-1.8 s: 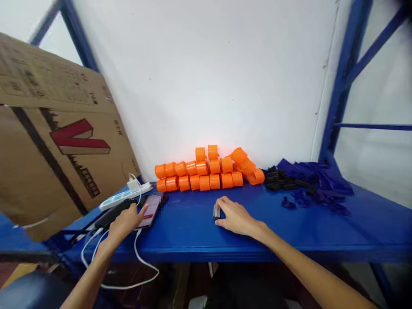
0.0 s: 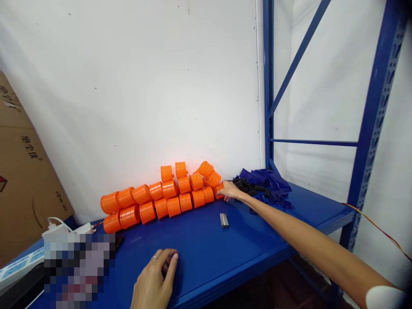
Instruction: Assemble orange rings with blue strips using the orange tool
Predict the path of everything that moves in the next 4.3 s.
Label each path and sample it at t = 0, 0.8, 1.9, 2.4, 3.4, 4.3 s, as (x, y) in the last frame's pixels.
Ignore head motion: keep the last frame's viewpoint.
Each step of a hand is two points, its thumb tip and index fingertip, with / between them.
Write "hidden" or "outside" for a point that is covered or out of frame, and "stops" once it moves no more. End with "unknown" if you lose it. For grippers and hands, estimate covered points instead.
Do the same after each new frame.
orange tape dispenser body with ring: (206, 169) (206, 169) (190, 220) (201, 220) (201, 224) (206, 227)
left hand: (177, 255)/(179, 257) (177, 254)/(179, 256) (169, 212)/(184, 213) (195, 188)/(206, 190) (203, 195)/(205, 218) (204, 197)/(208, 216)
right hand: (216, 193)/(218, 193) (208, 166)/(208, 161) (194, 233)/(187, 204) (207, 206)/(202, 193) (208, 205)/(218, 207) (209, 199)/(217, 202)

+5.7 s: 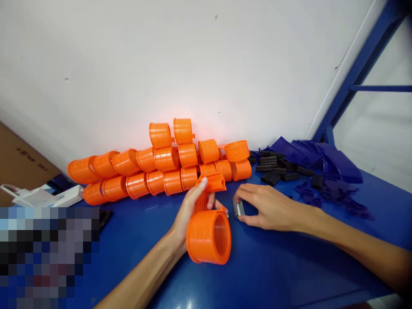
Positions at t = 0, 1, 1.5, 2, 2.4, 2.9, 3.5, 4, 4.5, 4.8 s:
orange tape dispenser body with ring: (209, 226) (209, 232) (219, 241) (228, 248) (220, 241) (226, 235) (212, 238) (211, 237) (217, 239) (229, 251)
serrated metal blade: hidden (246, 181) (242, 174) (243, 177) (234, 175) (233, 184) (221, 178) (215, 178) (216, 182) (224, 185)
black plastic roller: hidden hidden hidden hidden hidden hidden hidden (264, 148) (254, 166) (246, 181)
left hand: (206, 179)/(210, 207) (210, 181)/(211, 212) (217, 183)/(221, 217) (221, 188)/(233, 218) (218, 186)/(224, 217) (230, 194)/(232, 229) (216, 183)/(220, 221) (211, 182)/(215, 219) (208, 184)/(220, 216) (214, 188)/(230, 221)
right hand: (242, 216)/(240, 209) (247, 170)/(250, 181) (249, 172)/(247, 179) (251, 180)/(249, 185) (248, 178)/(244, 179) (249, 188)/(240, 184) (264, 168)/(266, 164) (268, 151)/(263, 153) (258, 169)/(249, 157) (249, 178)/(258, 174)

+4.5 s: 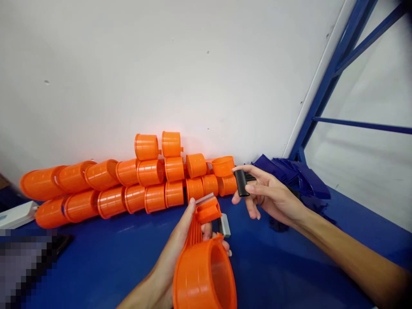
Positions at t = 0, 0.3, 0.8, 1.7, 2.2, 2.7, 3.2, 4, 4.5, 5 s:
orange tape dispenser body with ring: (203, 266) (216, 280) (235, 293) (224, 265) (215, 258) (214, 267) (221, 275) (214, 282) (215, 285) (218, 280)
serrated metal blade: (204, 198) (213, 202) (222, 209) (215, 204) hidden hidden hidden hidden hidden hidden
black plastic roller: (241, 183) (234, 198) (227, 218) (215, 212) (207, 197) (212, 200) (214, 209) (219, 216) (221, 218) (214, 211)
small blue plastic side cap: hidden hidden hidden hidden hidden hidden (245, 197) (237, 210) (238, 216) (236, 213)
left hand: (196, 201)/(207, 237) (202, 205)/(218, 243) (234, 230)/(230, 223) (229, 219)/(221, 244) (211, 200)/(224, 212) (213, 203)/(226, 219) (219, 212)/(227, 221) (224, 217)/(228, 228) (227, 221)/(230, 233) (222, 214)/(226, 227)
right hand: (246, 186)/(237, 173) (237, 195)/(245, 191) (229, 223)/(243, 215) (231, 222)/(232, 226) (277, 227)/(272, 208) (262, 215)/(255, 212) (246, 201)/(234, 184) (241, 209)/(230, 195) (242, 216)/(229, 205) (231, 210)/(236, 211)

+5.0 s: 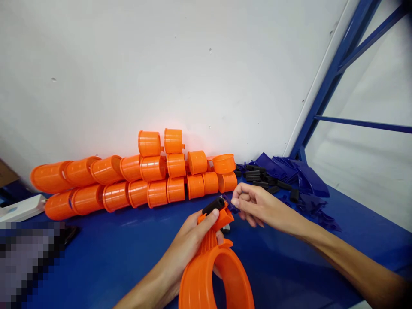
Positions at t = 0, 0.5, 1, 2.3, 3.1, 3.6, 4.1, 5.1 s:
orange tape dispenser body with ring: (216, 270) (220, 274) (217, 272) (219, 284) (230, 286) (239, 269) (220, 244) (202, 253)
serrated metal blade: hidden (213, 201) hidden (219, 207) (232, 213) (229, 204) hidden hidden
black plastic roller: (213, 206) (214, 208) (212, 206) (218, 214) (229, 222) (225, 212) hidden hidden
small blue plastic side cap: (234, 208) (236, 215) (235, 197) (234, 220) (247, 236) (240, 222) (220, 218) (192, 193)
left hand: (220, 209)/(224, 221) (224, 211)/(224, 211) (220, 208)/(226, 220) (229, 218)/(230, 216) (233, 230)/(221, 199) (240, 232)/(224, 198) (222, 209)/(229, 212) (195, 189)/(213, 198)
right hand: (229, 205)/(234, 206) (227, 202)/(227, 217) (239, 199)/(236, 194) (239, 220)/(228, 213) (253, 249)/(222, 231) (245, 228)/(227, 216) (234, 200)/(239, 223) (285, 143)/(284, 143)

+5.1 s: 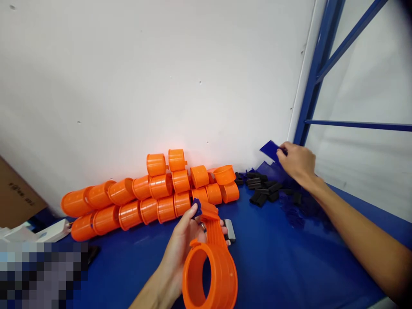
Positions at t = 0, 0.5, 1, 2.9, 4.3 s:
orange tape dispenser body with ring: (210, 262) (210, 258) (217, 258) (210, 244) (203, 206)
flat blue plastic strip: (272, 151) (230, 205) (227, 213) (212, 217) (204, 187)
right hand: (280, 150)/(281, 149) (238, 204)/(229, 201) (238, 213)/(229, 213) (218, 282)/(223, 247) (265, 170)/(260, 174)

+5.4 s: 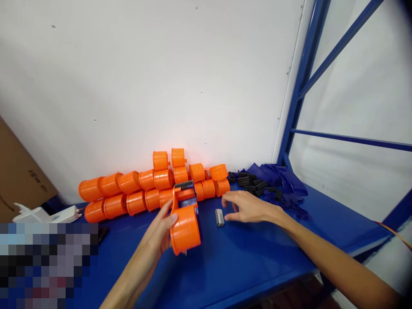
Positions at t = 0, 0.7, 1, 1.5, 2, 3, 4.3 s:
orange tape dispenser body with ring: (185, 223) (131, 275) (121, 288) (114, 290) (189, 273) (180, 244) (180, 244)
stack of silver metal blades: (220, 217) (218, 216) (217, 219) (158, 245) (155, 244) hidden hidden
black plastic roller: (184, 185) (142, 221) (140, 223) (130, 226) (182, 219) (181, 214) hidden
flat blue plastic strip: (189, 203) (150, 240) (146, 245) (137, 247) hidden hidden hidden
black plastic roller: hidden hidden hidden hidden hidden (243, 192) (212, 212)
left hand: (178, 209)/(176, 196) (129, 260)/(136, 239) (124, 266)/(134, 243) (111, 274)/(121, 246) (175, 253)/(171, 234) (171, 188)/(173, 189) (203, 211)/(207, 208)
right hand: (229, 217)/(227, 209) (222, 228)/(220, 215) (222, 227)/(218, 220) (161, 254)/(160, 243) (202, 307)/(180, 254) (255, 194)/(245, 191) (212, 220)/(206, 214)

